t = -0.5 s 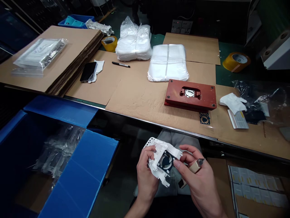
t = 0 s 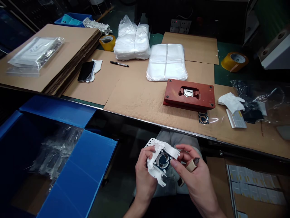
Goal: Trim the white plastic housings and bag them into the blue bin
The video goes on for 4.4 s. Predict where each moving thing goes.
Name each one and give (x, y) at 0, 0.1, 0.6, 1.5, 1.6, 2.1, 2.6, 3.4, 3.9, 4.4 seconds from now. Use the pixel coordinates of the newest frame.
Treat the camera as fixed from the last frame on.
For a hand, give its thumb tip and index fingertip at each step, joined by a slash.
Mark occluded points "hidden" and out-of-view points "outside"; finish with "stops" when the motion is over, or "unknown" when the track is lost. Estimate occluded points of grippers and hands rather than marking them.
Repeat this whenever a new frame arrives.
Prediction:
white plastic housing with dark fan plate: (161, 160) (162, 161) (163, 165) (162, 166) (162, 166) (163, 168) (161, 170) (160, 172) stops
beige utility knife: (190, 168) (190, 168) (195, 174) (195, 175) (195, 174) (202, 166) (200, 168) (202, 169) stops
left hand: (161, 158)/(156, 162) (162, 159)/(156, 162) (172, 170)/(163, 158) (172, 173)/(167, 162) (172, 173)/(167, 162) (169, 177)/(163, 165) (158, 173)/(156, 176) stops
right hand: (172, 159)/(175, 148) (171, 159)/(175, 148) (173, 164)/(176, 153) (172, 167)/(175, 154) (171, 167)/(175, 154) (181, 158)/(178, 149) (183, 160)/(180, 157) (186, 164)/(183, 161) stops

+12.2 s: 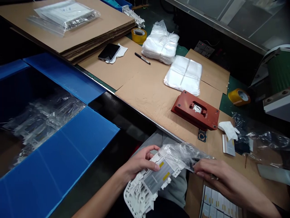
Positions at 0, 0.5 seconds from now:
clear plastic bag: (184, 156) (196, 154)
left hand: (161, 170)/(162, 153) (154, 163)/(159, 149)
right hand: (199, 174)/(197, 181) (181, 172)/(178, 178)

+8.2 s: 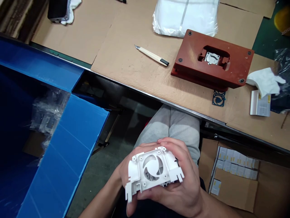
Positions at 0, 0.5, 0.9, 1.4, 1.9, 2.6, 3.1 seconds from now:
plain white plastic housing: (153, 171) (149, 173) (148, 170) (159, 151) (160, 149) (159, 150) (158, 151)
right hand: (138, 198)/(163, 144) (134, 198)/(159, 146) (135, 190)/(160, 143) (148, 161)/(174, 136) (149, 159)/(172, 134) stops

